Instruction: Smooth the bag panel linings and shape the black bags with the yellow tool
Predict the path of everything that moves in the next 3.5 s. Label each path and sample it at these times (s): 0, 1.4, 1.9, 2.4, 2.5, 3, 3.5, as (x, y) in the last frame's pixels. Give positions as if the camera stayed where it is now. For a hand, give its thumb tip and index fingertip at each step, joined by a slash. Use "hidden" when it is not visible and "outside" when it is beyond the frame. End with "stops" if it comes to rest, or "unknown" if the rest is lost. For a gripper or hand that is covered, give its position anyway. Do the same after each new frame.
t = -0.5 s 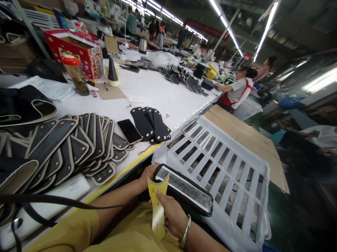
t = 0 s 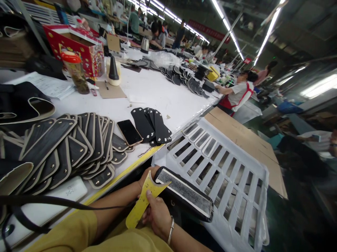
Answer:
yellow forked flat piece: (145, 198) (147, 196) (150, 195) (153, 194) (153, 194) (158, 191) (181, 210)
right hand: (148, 187)/(139, 200) (148, 187)/(140, 202) (152, 188)/(143, 202) (154, 188)/(148, 206) (155, 188)/(150, 206) (159, 184)/(160, 208) (182, 197)/(173, 200)

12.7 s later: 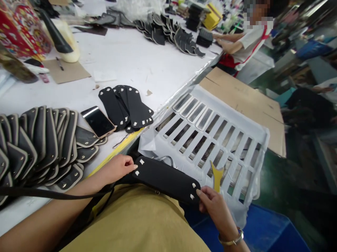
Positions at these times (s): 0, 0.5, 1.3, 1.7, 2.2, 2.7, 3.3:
black bag with strap: (161, 190) (169, 193) (164, 179) (166, 181) (165, 185) (164, 182) (164, 178)
left hand: (137, 166)/(130, 171) (145, 172)/(152, 175) (183, 198)/(185, 195) (183, 198)/(195, 192) (186, 200)/(196, 195) (185, 198)/(196, 193) (183, 198)/(193, 188)
right hand: (196, 189)/(199, 198) (200, 191)/(202, 198) (202, 195)/(201, 204) (201, 196)/(202, 204) (208, 201)/(207, 210) (202, 198)/(202, 207) (200, 187)/(196, 181)

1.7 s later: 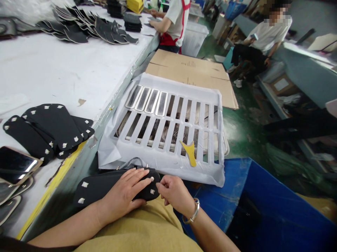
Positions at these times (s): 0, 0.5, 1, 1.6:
right hand: (158, 184)/(161, 191) (164, 186)/(167, 194) (157, 187)/(160, 195) (154, 176)/(152, 172)

